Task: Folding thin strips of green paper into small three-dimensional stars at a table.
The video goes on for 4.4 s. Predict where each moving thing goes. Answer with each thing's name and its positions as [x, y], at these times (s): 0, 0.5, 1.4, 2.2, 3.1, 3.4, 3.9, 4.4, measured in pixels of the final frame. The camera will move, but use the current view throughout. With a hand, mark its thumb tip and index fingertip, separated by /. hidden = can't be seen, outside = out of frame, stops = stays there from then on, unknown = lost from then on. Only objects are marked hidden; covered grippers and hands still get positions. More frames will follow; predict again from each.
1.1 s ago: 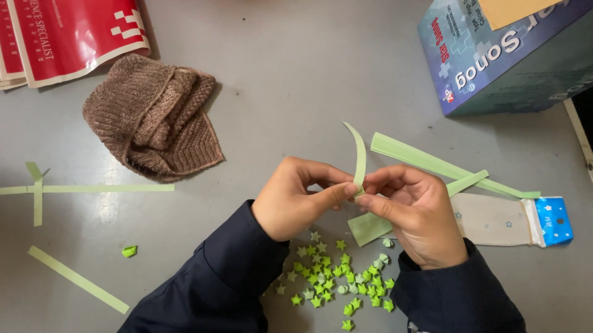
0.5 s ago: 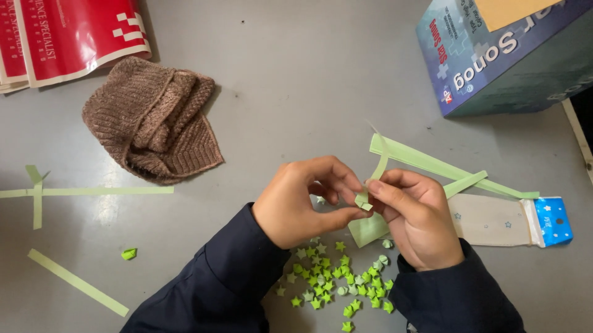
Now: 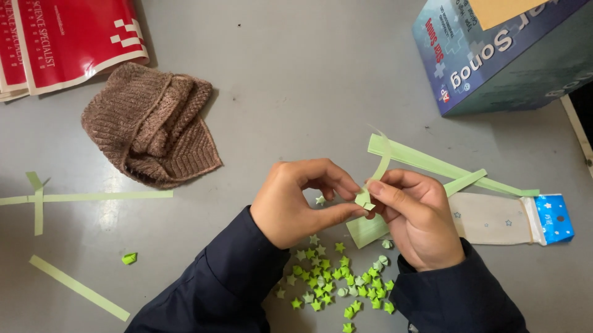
light green paper strip with a folded knot: [375, 178] [375, 178] [351, 173] [349, 178] [345, 171] stops
left hand: [362, 208]/[357, 188] [363, 199]/[354, 191] [346, 179]/[347, 180] [343, 200]/[349, 172] [344, 175]/[343, 185] [344, 174]/[342, 184] [342, 171]/[342, 183] [346, 175]/[343, 185]
right hand: [375, 186]/[375, 190] [374, 186]/[375, 190] [351, 197]/[355, 186] [355, 196]/[357, 188] [351, 201]/[350, 195] stops

